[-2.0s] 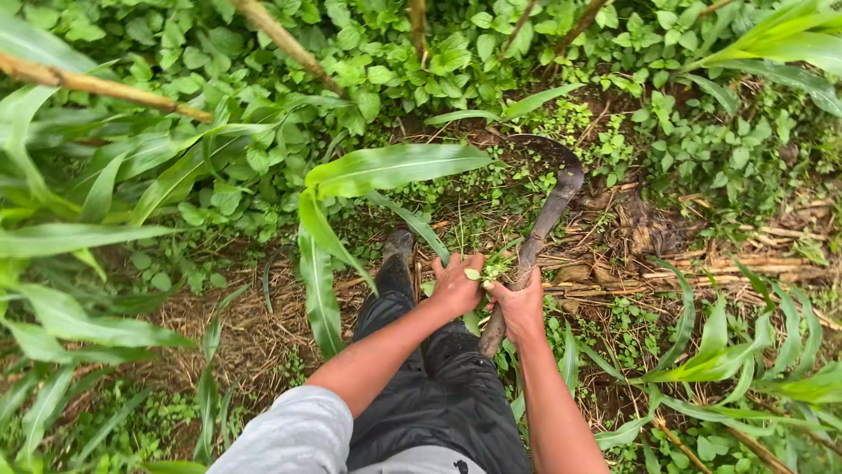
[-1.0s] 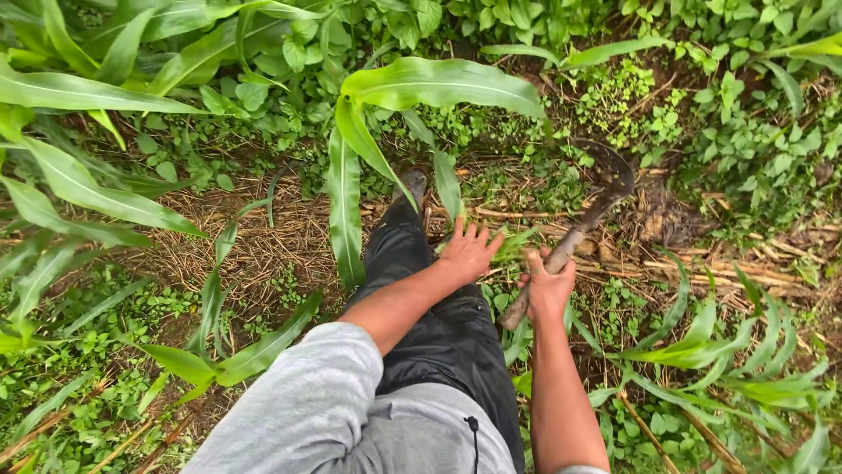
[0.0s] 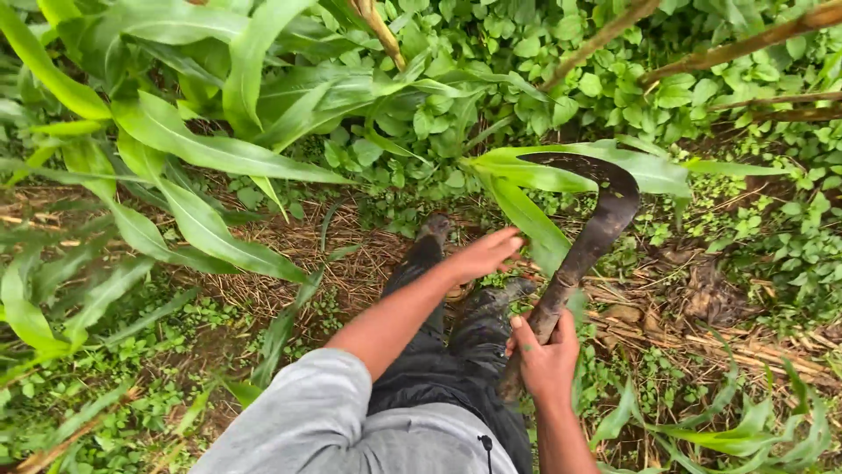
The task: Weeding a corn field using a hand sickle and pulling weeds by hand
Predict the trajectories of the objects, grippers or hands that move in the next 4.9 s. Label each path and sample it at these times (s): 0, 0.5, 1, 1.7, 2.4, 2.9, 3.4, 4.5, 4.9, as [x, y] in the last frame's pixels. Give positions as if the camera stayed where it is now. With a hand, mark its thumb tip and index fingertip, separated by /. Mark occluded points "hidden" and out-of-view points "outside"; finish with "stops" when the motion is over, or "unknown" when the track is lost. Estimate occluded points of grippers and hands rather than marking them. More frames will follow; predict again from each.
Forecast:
sickle with wooden handle: [575, 267] [496, 266] [452, 293] [443, 261] [442, 237] [431, 219] [429, 231] [410, 216] [408, 236]
left hand: [517, 243]/[515, 229] [437, 268]/[432, 266] [405, 255]/[409, 250] [458, 222]/[463, 217] [454, 187]/[468, 171] [450, 180]/[453, 168] [421, 188]/[425, 177] [414, 170]/[412, 164] [379, 196]/[383, 190]
right hand: [516, 317]/[531, 319] [460, 305]/[477, 306] [418, 323]/[438, 322] [416, 261]/[416, 267] [422, 233]/[421, 239] [410, 228]/[418, 229] [402, 237]/[410, 237] [385, 226]/[395, 224] [381, 240]/[388, 240]

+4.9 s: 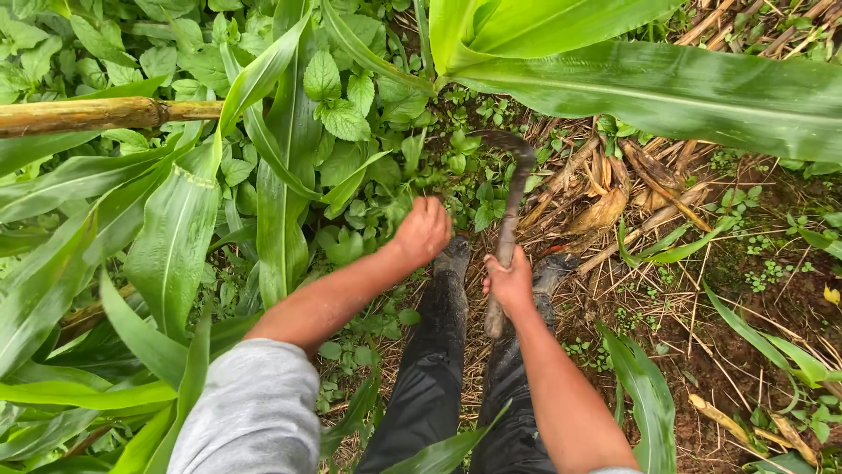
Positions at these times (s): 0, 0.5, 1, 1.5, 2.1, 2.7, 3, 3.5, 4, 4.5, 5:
sickle with wooden handle: [509, 221] [504, 220] [503, 230] [475, 226] [475, 252] [469, 250] [481, 251] [466, 265] [469, 254] [435, 254] [443, 266]
handful of small leafy weeds: hidden hidden hidden hidden [442, 259] [433, 236] [442, 252] [434, 228] hidden hidden hidden
left hand: [433, 229]/[429, 219] [464, 187]/[457, 171] [444, 195]/[440, 183] [399, 180]/[395, 168] [421, 255]/[415, 249] [405, 235]/[416, 225] [427, 250]/[446, 236] [426, 226]/[422, 215] [385, 228]/[382, 230] [359, 233]/[359, 231] [374, 232]/[371, 237]
right hand: [490, 261]/[498, 251] [492, 257]/[499, 247] [489, 271]/[495, 259] [462, 264]/[470, 255] [465, 292]/[471, 280] [453, 284]/[460, 279] [466, 289]/[473, 282] [465, 300]/[471, 292] [460, 293]/[466, 281] [428, 292]/[436, 287] [435, 303]/[443, 294]

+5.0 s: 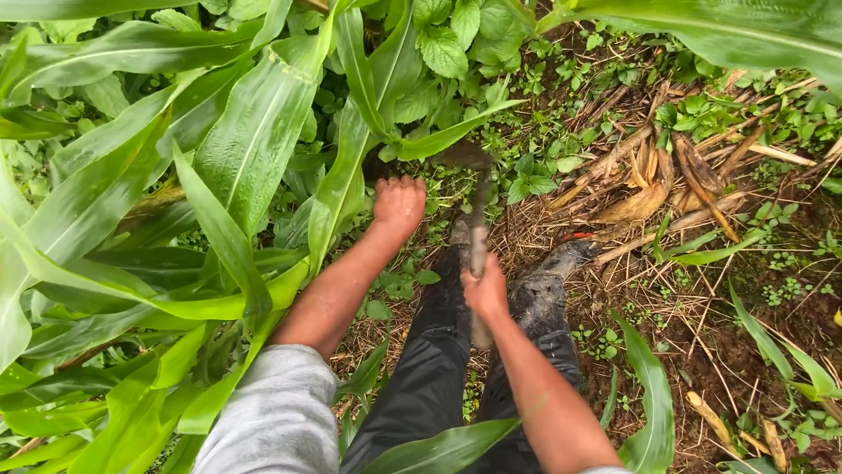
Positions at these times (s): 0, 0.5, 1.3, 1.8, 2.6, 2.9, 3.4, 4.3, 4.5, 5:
sickle with wooden handle: [479, 234] [487, 248] [468, 237] [484, 271] [596, 253] [540, 233] [493, 189] [463, 145] [463, 140] [475, 183]
handful of small leafy weeds: hidden [436, 272] [430, 205] [426, 219] [531, 197] stops
left hand: [414, 188]/[409, 193] [412, 266]/[414, 257] [404, 202]/[409, 198] [403, 214]/[409, 212] [503, 199]/[507, 189] [477, 153]/[478, 149] [418, 103]/[438, 77] [428, 79]/[412, 61] [436, 72]/[414, 63] [422, 94]/[428, 95]
right hand: [466, 271]/[474, 264] [477, 288]/[483, 275] [467, 279]/[472, 266] [479, 308]/[488, 296] [563, 288]/[571, 286] [509, 271]/[520, 261] [466, 227]/[474, 214] [437, 180]/[448, 180] [450, 184]/[457, 175] [454, 220]/[464, 211]

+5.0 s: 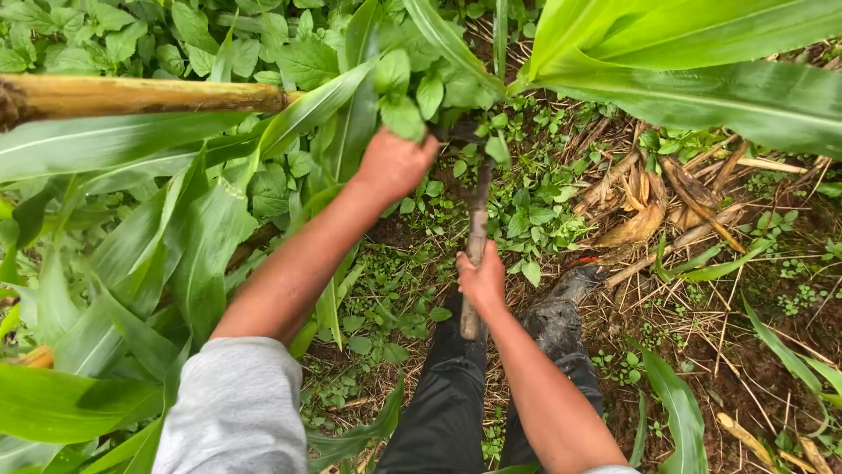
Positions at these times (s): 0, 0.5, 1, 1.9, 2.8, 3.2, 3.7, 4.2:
sickle with wooden handle: [479, 221] [510, 266] [454, 288] [539, 328] [620, 449] outside outside outside
weed sprigs with a broad leaf: hidden [402, 258] [424, 271] [460, 292] [521, 388] [569, 451] [646, 363] outside
left hand: [421, 149]/[427, 150] [428, 280]/[420, 283] [370, 220]/[364, 219] [497, 314]/[498, 320] [511, 379]/[511, 348] [565, 451]/[557, 416] [637, 350]/[629, 309] outside
right hand: [462, 258]/[471, 248] [489, 299]/[497, 296] [439, 324]/[449, 320] [515, 354]/[524, 356] outside outside outside outside

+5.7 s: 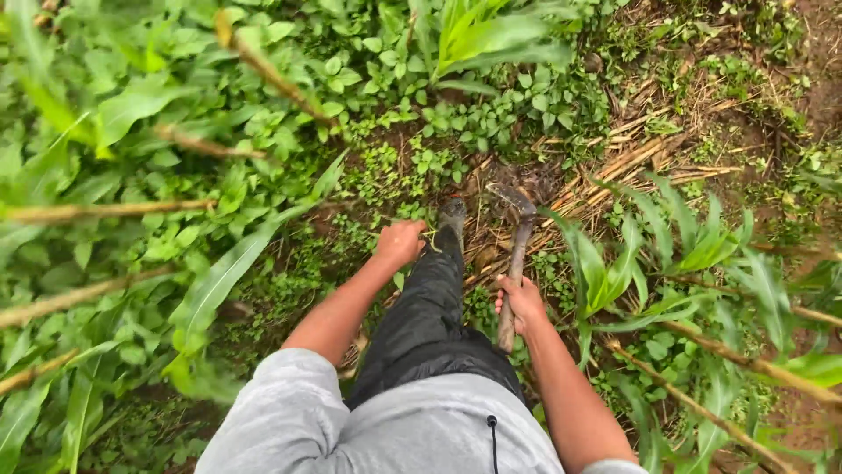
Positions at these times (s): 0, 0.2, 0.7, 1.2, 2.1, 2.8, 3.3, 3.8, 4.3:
sickle with wooden handle: [520, 248] [546, 207] [626, 119] [642, 59] [526, 57] [506, 67] [522, 62] [514, 70] [525, 66]
weed sprigs with a broad leaf: [429, 240] [458, 208] [518, 174] [570, 129] hidden [515, 134] [505, 119] [528, 97] [539, 92]
left hand: [423, 242]/[424, 230] [451, 207]/[453, 201] [519, 150]/[515, 151] [556, 105]/[547, 107] [510, 92]/[503, 98] [490, 110]/[491, 116] [516, 113]/[509, 119] [503, 94]/[512, 109] [526, 98]/[522, 100]
right hand: [499, 277]/[504, 280] [527, 226]/[531, 232] [613, 148]/[629, 148] [674, 75]/[675, 63] [560, 64]/[556, 47] [541, 66]/[534, 52] [555, 56]/[543, 46] [547, 65]/[535, 54] [555, 44]/[541, 37]

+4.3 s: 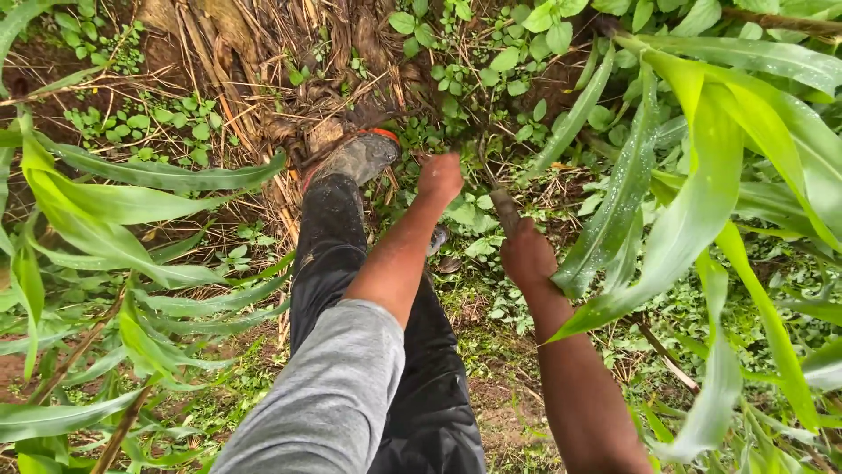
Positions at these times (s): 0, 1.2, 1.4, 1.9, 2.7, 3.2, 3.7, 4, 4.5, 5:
sickle with wooden handle: [501, 198] [486, 244] [497, 266] [529, 376] outside outside outside outside outside outside
weed sprigs with a broad leaf: [455, 200] [453, 234] [442, 252] [453, 331] [455, 473] outside outside outside outside outside
left hand: [457, 181]/[455, 175] [449, 215]/[444, 213] [438, 240]/[434, 233] [475, 306]/[470, 287] [476, 473]/[479, 446] outside outside outside outside outside
right hand: [506, 245]/[524, 231] [493, 254]/[482, 251] [498, 311]/[505, 315] [502, 388]/[505, 396] outside outside outside outside outside outside

